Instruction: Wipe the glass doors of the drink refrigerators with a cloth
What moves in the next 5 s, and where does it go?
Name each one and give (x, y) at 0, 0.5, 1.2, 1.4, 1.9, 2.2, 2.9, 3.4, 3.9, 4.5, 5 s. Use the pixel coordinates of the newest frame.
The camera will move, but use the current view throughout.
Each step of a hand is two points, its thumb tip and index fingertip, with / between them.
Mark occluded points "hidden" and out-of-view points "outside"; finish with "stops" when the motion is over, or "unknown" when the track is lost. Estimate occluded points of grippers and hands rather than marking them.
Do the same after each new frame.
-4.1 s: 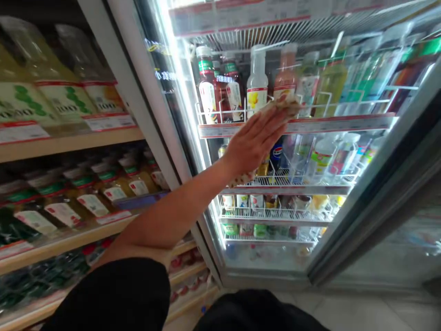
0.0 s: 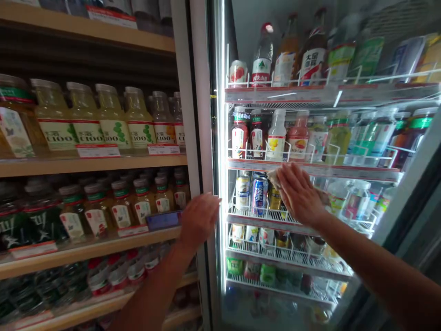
beige patterned cloth: (286, 184) (298, 178) (288, 138) (286, 125) (298, 125) (269, 149) (282, 140) (315, 149) (301, 128) (280, 117) (314, 151)
left hand: (214, 206)/(216, 200) (266, 184)/(261, 164) (264, 181)/(262, 163) (264, 181)/(263, 163) (266, 183)/(262, 164) (275, 179)/(270, 158) (303, 159)/(301, 132) (316, 165)/(324, 142) (299, 149)/(311, 123) (309, 137)/(301, 109) (313, 167)/(318, 143)
right hand: (286, 189)/(283, 170) (300, 181)/(291, 170) (296, 146)/(298, 125) (290, 139)/(287, 113) (300, 138)/(286, 117) (276, 162)/(278, 135) (345, 157)/(346, 136) (349, 158)/(349, 136) (347, 156)/(371, 136) (350, 158)/(363, 137) (351, 159)/(354, 137)

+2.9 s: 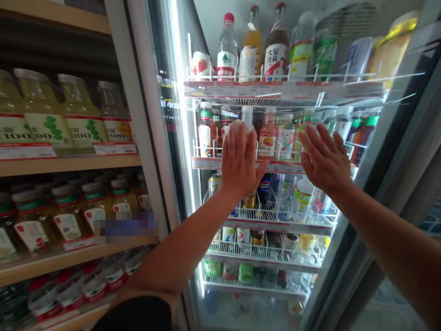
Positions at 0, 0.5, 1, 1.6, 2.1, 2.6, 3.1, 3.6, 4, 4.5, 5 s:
beige patterned cloth: (239, 138) (273, 147) (257, 126) (233, 114) (272, 150) (238, 134) (212, 135) (264, 121) (297, 136) (304, 154) (293, 161)
left hand: (261, 158)/(256, 130) (275, 164)/(280, 140) (258, 148)/(267, 121) (265, 135)/(256, 106) (271, 166)/(276, 141) (250, 160)/(254, 137) (235, 151)/(235, 124) (274, 146)/(276, 119) (296, 157)/(301, 125) (312, 170)/(312, 121) (235, 152)/(227, 124)
right hand: (303, 155)/(300, 134) (306, 156)/(302, 134) (305, 155)/(318, 134) (307, 156)/(311, 135) (307, 157)/(305, 135) (307, 157)/(303, 135) (306, 155)/(310, 133) (309, 155)/(303, 131) (314, 154)/(328, 129) (295, 168)/(299, 144) (292, 172)/(284, 158)

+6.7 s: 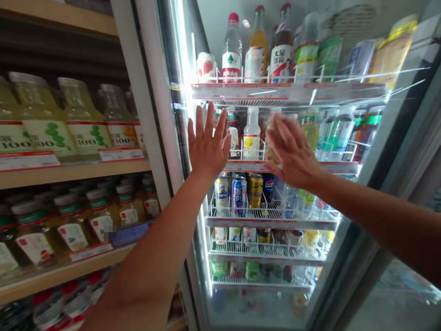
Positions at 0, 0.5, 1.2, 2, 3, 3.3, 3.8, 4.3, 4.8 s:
beige patterned cloth: (277, 138) (251, 132) (240, 118) (357, 142) (260, 112) (228, 141) (240, 186) (244, 185) (242, 168)
left hand: (231, 136)/(225, 109) (231, 136)/(225, 109) (230, 137)/(225, 111) (231, 137)/(225, 107) (230, 152)/(227, 126) (231, 161)/(222, 130) (241, 191)/(252, 175) (251, 189)/(253, 171) (252, 182)/(257, 163)
right hand: (269, 154)/(268, 124) (256, 141)/(241, 122) (247, 121)/(232, 96) (344, 160)/(351, 142) (265, 120)/(248, 90) (233, 156)/(222, 122) (297, 180)/(300, 162) stops

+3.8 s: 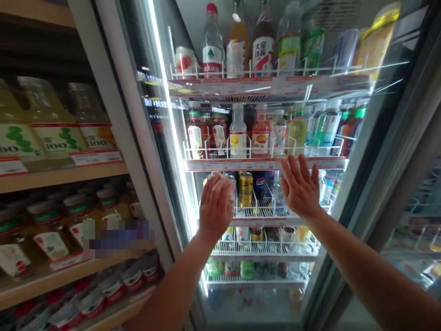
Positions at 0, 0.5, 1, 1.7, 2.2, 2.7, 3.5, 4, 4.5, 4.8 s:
beige patterned cloth: (222, 187) (226, 185) (224, 168) (255, 178) (264, 188) (307, 199) (269, 194) (228, 211) (285, 218) (312, 219)
left hand: (224, 192)/(234, 175) (236, 190)/(234, 171) (236, 182)/(239, 162) (254, 190)/(265, 174) (267, 210)/(257, 176) (213, 204)/(209, 189) stops
right hand: (282, 178)/(284, 159) (284, 181)/(285, 163) (284, 180)/(285, 162) (286, 181)/(288, 164) (259, 202)/(258, 183) (310, 195)/(328, 181) (276, 190)/(279, 172) (238, 210)/(224, 196) (294, 210)/(294, 195) (324, 210)/(331, 194)

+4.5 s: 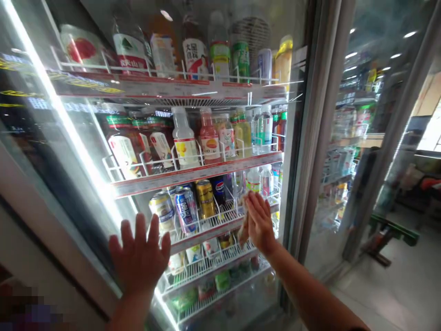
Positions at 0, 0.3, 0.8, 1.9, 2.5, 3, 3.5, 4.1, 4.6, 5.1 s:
beige patterned cloth: (247, 221) (269, 213) (276, 211) (194, 222) (177, 221) (217, 210) (245, 213) (279, 175) (199, 192) (185, 208)
left hand: (169, 231)/(155, 217) (169, 232)/(156, 218) (169, 231)/(156, 217) (168, 233)/(153, 219) (163, 235)/(141, 224) stops
right hand: (254, 209)/(250, 196) (276, 201)/(279, 186) (283, 200)/(287, 187) (200, 228)/(182, 216) (176, 223)/(155, 208) (219, 206)/(207, 191) (251, 201)/(246, 188) (282, 173)/(286, 156) (210, 188)/(194, 174) (196, 212)/(171, 204)

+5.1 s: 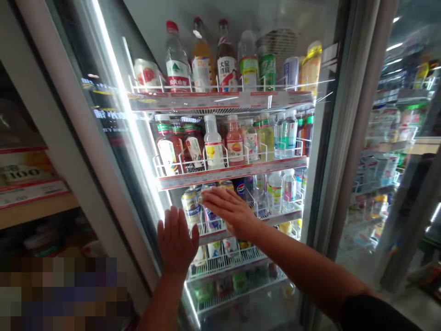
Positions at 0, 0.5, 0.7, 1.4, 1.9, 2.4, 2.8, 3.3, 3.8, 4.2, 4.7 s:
beige patterned cloth: (215, 202) (210, 214) (224, 225) (182, 178) (166, 147) (200, 136) (219, 135) (245, 148) (247, 132) (250, 150) (220, 154)
left hand: (196, 224)/(182, 212) (229, 236)/(226, 215) (232, 228)/(228, 211) (186, 178)/(168, 155) (193, 159)/(183, 132) (215, 158)/(219, 138) (226, 156)/(237, 140) (239, 159)/(257, 149) (254, 159)/(263, 138) (258, 171)/(266, 150) (250, 179)/(250, 157)
right hand: (224, 208)/(205, 197) (224, 223)/(214, 208) (262, 197)/(262, 180) (282, 205)/(284, 191) (283, 205)/(284, 192) (283, 205)/(284, 192) (283, 205)/(284, 192) (283, 206)/(283, 191) (294, 169)/(303, 150) (297, 171)/(305, 155) (296, 174)/(300, 156)

